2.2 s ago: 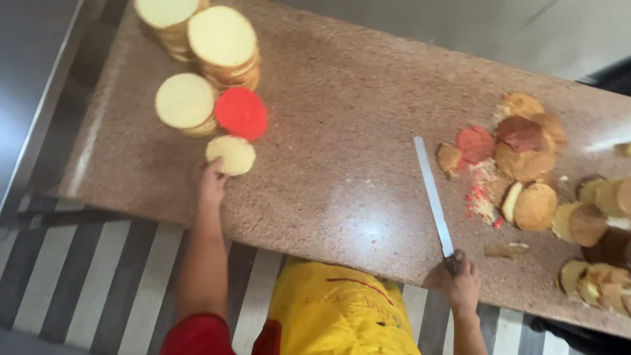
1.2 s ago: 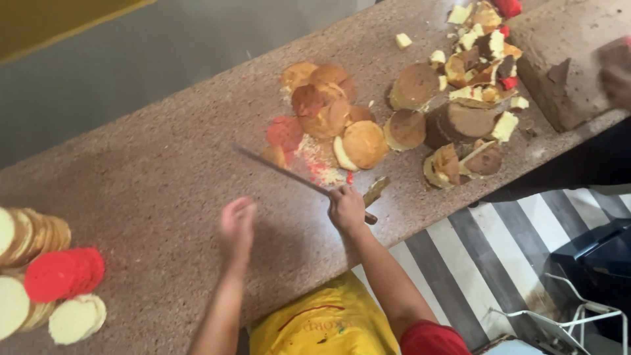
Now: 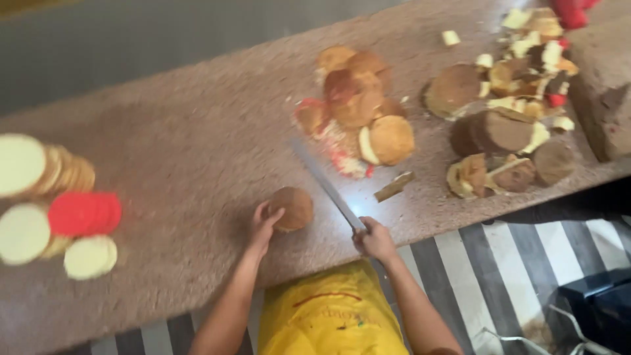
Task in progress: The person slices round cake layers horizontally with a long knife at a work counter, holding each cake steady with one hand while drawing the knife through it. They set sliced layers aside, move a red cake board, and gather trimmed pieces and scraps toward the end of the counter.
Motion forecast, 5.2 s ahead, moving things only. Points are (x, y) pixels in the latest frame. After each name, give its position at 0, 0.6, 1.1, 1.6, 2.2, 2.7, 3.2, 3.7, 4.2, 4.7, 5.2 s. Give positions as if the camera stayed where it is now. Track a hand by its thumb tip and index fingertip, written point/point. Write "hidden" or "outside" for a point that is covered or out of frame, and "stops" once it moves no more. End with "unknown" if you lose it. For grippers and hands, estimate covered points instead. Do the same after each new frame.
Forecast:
long knife: (330, 190) (340, 234) (310, 223) (297, 232) (333, 214) (317, 220) (315, 240) (282, 257) (335, 239) (315, 237) (290, 241)
thin pale cake slice with browned edge: hidden hidden hidden hidden hidden hidden hidden (275, 213) (243, 176) stops
left hand: (279, 209)/(269, 201) (303, 211)/(295, 184) (303, 210)/(290, 183) (309, 215)/(295, 188) (307, 197)/(304, 169) (304, 212)/(298, 193) (302, 206)/(295, 189) (272, 211)/(271, 193) (302, 215)/(296, 193) (300, 208)/(292, 191) (294, 203)/(287, 186)
right hand: (354, 230)/(354, 229) (371, 276)/(369, 268) (342, 259)/(341, 254) (325, 260)/(324, 258) (358, 252)/(360, 246) (345, 258)/(343, 254) (343, 269)/(341, 266) (312, 269)/(310, 262) (364, 270)/(363, 266) (339, 262)/(339, 263) (320, 261)/(320, 263)

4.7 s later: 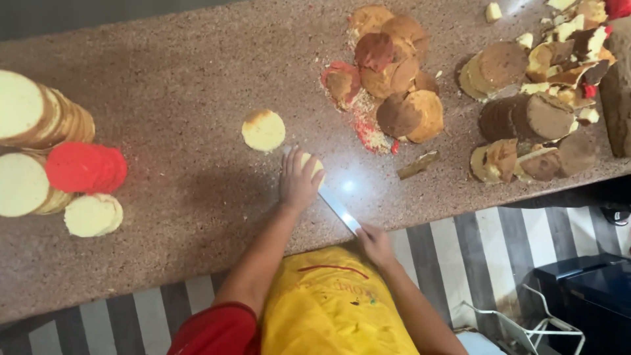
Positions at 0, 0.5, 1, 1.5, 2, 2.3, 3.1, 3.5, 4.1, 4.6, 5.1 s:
long knife: (333, 204) (307, 206) (379, 214) (358, 212) (355, 213) (336, 199) (305, 153) (327, 164) (327, 170) (356, 186) (355, 196)
small round sponge cake: (306, 173) (306, 173) (305, 179) (290, 175) (283, 191) (135, 211) (51, 217) (77, 215) stops
small round sponge cake: (500, 66) (500, 66) (500, 66) (500, 66) (500, 66) (500, 66) (500, 66) (500, 66) (489, 64) (312, 163) (310, 176)
left hand: (323, 172)/(315, 155) (318, 167)/(311, 149) (269, 141)/(260, 128) (311, 189)/(305, 172) (294, 184)/(280, 170) (175, 197)/(162, 179) (91, 218)/(84, 215) (278, 177)/(277, 173) (479, 76)/(447, 63) (303, 159)/(288, 151) (330, 175)/(325, 151)
right hand: (356, 229)/(355, 231) (338, 227)/(337, 229) (399, 260)/(395, 258) (377, 257)/(376, 249) (381, 240)/(373, 234) (367, 239)/(365, 230) (332, 183)/(332, 181) (347, 196)/(347, 195) (378, 228)/(378, 214) (374, 209)/(373, 199) (386, 225)/(381, 226)

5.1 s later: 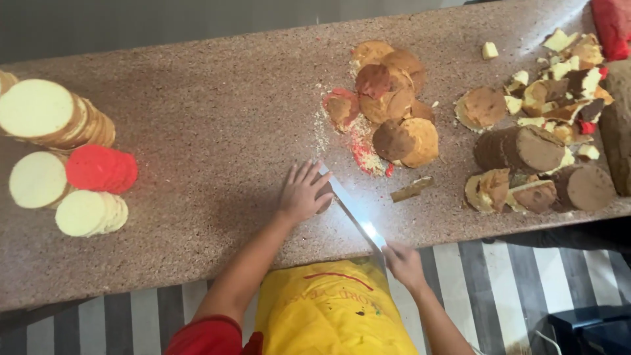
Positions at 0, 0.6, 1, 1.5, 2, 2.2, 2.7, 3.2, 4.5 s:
long knife: (357, 217) (336, 217) (326, 225) (324, 215) (344, 211) (339, 209) (333, 228) (303, 231) (344, 207)
small round sponge cake: (314, 194) (311, 185) (310, 187) (307, 194) (312, 190) (313, 190) (310, 190) (302, 193) (304, 187)
round brown cake crust: hidden hidden hidden (268, 147) (236, 142) stops
thin pale cake slice with browned edge: hidden hidden hidden hidden hidden hidden hidden (294, 187) (255, 146)
left hand: (333, 195)/(331, 172) (326, 185)/(315, 166) (330, 194)/(312, 168) (281, 149)/(273, 132) (327, 193)/(322, 175) (327, 186)/(320, 171) (324, 183)/(316, 170) (283, 178)/(279, 168) (317, 183)/(313, 182)
right hand: (385, 249)/(381, 249) (356, 244)/(354, 240) (353, 253)/(350, 250) (355, 238)/(353, 231) (367, 244)/(366, 242) (366, 247)/(365, 245) (361, 255)/(358, 247) (332, 246)/(331, 239) (371, 244)/(371, 240)

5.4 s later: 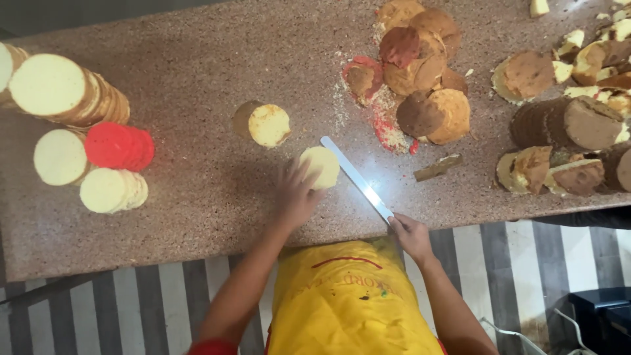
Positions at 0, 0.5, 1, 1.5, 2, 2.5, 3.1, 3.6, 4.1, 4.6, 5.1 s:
long knife: (361, 183) (348, 189) (342, 203) (350, 214) (377, 197) (363, 204) (362, 195) (358, 204) (377, 203) (283, 219) (361, 122)
small round sponge cake: (318, 168) (319, 169) (319, 164) (317, 171) (314, 165) (311, 168) (310, 167) (311, 167) (314, 179) (136, 217) (143, 226)
round brown cake crust: (245, 119) (245, 119) (245, 119) (245, 119) (245, 119) (245, 119) (245, 119) (245, 119) (245, 119) (245, 119) (347, 38)
thin pale cake slice with browned edge: (269, 125) (269, 125) (269, 125) (254, 123) hidden hidden hidden hidden hidden hidden hidden
left hand: (321, 188)/(317, 172) (333, 162)/(325, 142) (336, 157)/(327, 140) (260, 126)/(242, 111) (326, 185)/(326, 170) (311, 160)/(307, 152) (313, 182)/(311, 189) (312, 161)/(300, 161) (329, 165)/(317, 165) (172, 206)/(177, 200) (176, 215)/(179, 215)
right hand: (391, 220)/(390, 215) (377, 217)/(374, 213) (376, 232)/(374, 225) (387, 243)/(389, 237) (393, 247)/(398, 237) (387, 245)/(384, 237) (386, 244)/(382, 237) (387, 244)/(380, 236) (393, 242)/(386, 241) (325, 239)/(319, 229) (371, 164)/(372, 163)

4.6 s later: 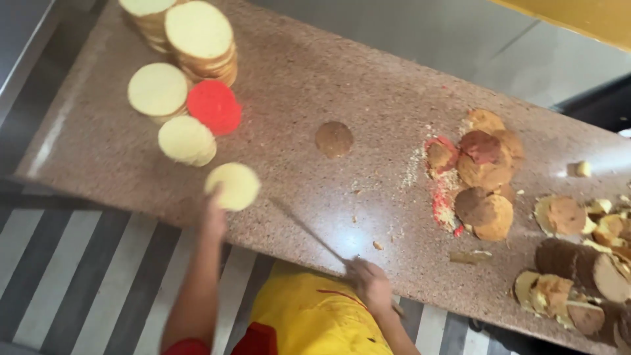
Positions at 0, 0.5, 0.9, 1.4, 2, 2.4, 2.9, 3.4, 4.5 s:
long knife: (320, 241) (416, 185) (345, 132) (367, 216) (403, 205) (406, 222) (418, 227) (405, 259) (366, 241)
small round sponge cake: (233, 186) (228, 196) (263, 194) stops
small round sponge cake: (561, 216) (561, 216) (561, 216) (561, 216) (567, 205) (552, 205) (401, 222) (395, 224) (389, 224)
round brown cake crust: (333, 139) (439, 116) (468, 103) stops
left hand: (223, 185)/(225, 181) (215, 194)/(211, 195) (203, 201)/(196, 201) unknown
right hand: (353, 274)/(352, 263) (412, 224)/(411, 223) (346, 175)/(347, 177) (382, 241)/(382, 240) (415, 265)/(415, 253) (428, 293)/(432, 276) (430, 271)/(426, 267) (421, 304)/(417, 296) (388, 268)/(384, 259)

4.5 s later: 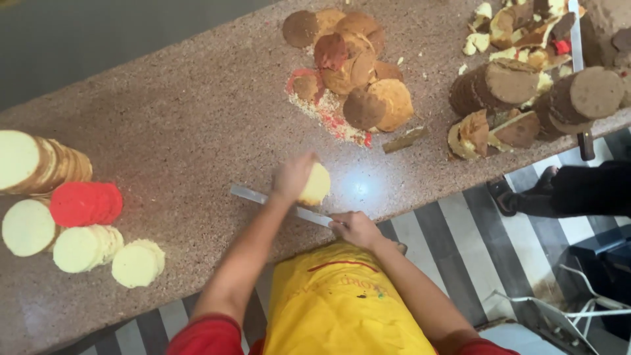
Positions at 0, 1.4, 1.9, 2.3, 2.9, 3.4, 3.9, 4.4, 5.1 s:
long knife: (301, 212) (329, 207) (299, 219) (332, 222) (330, 195) (329, 210) (322, 222) (351, 200) (367, 199)
round brown cake crust: (300, 168) (323, 105) stops
thin pale cake slice with browned edge: hidden hidden (307, 187) (282, 177) (255, 153) (255, 153) (258, 148) (261, 148) (267, 147)
left hand: (316, 159)/(312, 147) (320, 171)/(310, 157) (310, 180)/(299, 164) (279, 183)/(271, 175) (321, 180)/(310, 165) (322, 175)/(313, 164) (270, 167)/(261, 157) (270, 168)/(266, 165) (269, 149)/(260, 143)
right hand: (332, 223)/(329, 216) (357, 230)/(356, 224) (335, 231)/(332, 225) (365, 234)/(363, 226) (360, 220)/(359, 217) (361, 232)/(360, 225) (362, 245)/(361, 238) (387, 236)/(387, 231) (398, 239)/(396, 241)

